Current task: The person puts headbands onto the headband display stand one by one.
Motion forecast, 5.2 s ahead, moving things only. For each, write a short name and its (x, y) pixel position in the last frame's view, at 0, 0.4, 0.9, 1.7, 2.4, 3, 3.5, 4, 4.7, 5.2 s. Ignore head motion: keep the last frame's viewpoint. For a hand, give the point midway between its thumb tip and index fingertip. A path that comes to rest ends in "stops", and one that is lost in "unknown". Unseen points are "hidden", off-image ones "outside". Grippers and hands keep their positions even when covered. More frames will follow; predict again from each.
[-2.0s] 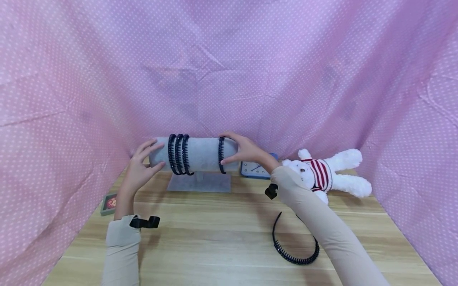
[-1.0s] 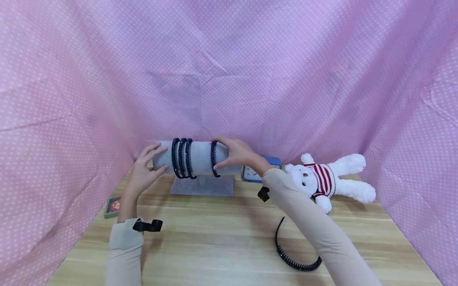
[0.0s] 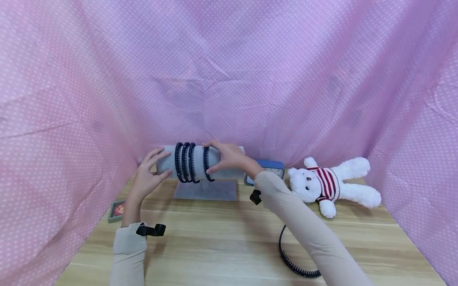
black toothed headband: (301, 271) (301, 271) (301, 271) (301, 271) (301, 271) (301, 271) (301, 271) (300, 270) (293, 265) (283, 265)
right hand: (202, 159) (199, 158) (196, 156) (195, 157) (204, 163) (234, 194) (261, 226) (276, 243) (271, 233) (267, 229)

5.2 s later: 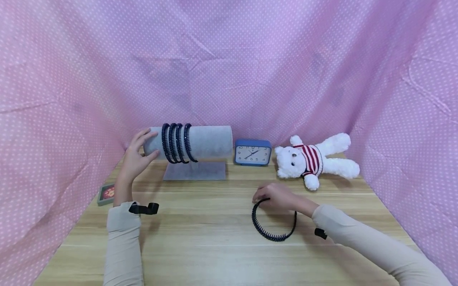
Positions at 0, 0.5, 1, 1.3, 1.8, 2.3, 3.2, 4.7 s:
black toothed headband: (270, 236) (270, 237) (269, 238) (262, 234) (256, 224) (251, 220) (255, 189) (250, 149)
right hand: (255, 205) (250, 219) (251, 225) (252, 232) (249, 231) (249, 226) (251, 191) (251, 148)

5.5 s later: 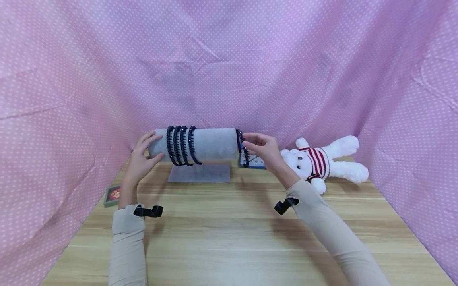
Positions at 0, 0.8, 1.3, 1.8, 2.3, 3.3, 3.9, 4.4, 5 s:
black toothed headband: (243, 146) (240, 142) (238, 141) (236, 139) (233, 142) (234, 143) (234, 144) (229, 144) (220, 144)
right hand: (242, 139) (236, 131) (235, 130) (231, 133) (229, 134) (229, 140) (228, 141) (224, 141) (215, 141)

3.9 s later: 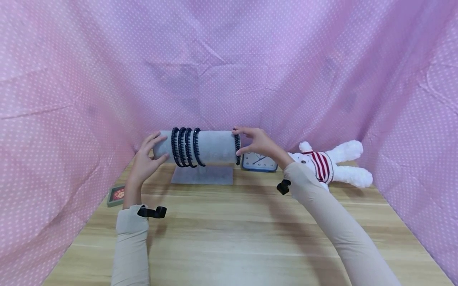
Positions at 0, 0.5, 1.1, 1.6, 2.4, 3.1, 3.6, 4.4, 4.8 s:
black toothed headband: (238, 146) (233, 146) (225, 146) (219, 146) (209, 146) (204, 146) stops
right hand: (232, 143) (228, 143) (219, 143) (212, 142) (203, 140) (198, 140) stops

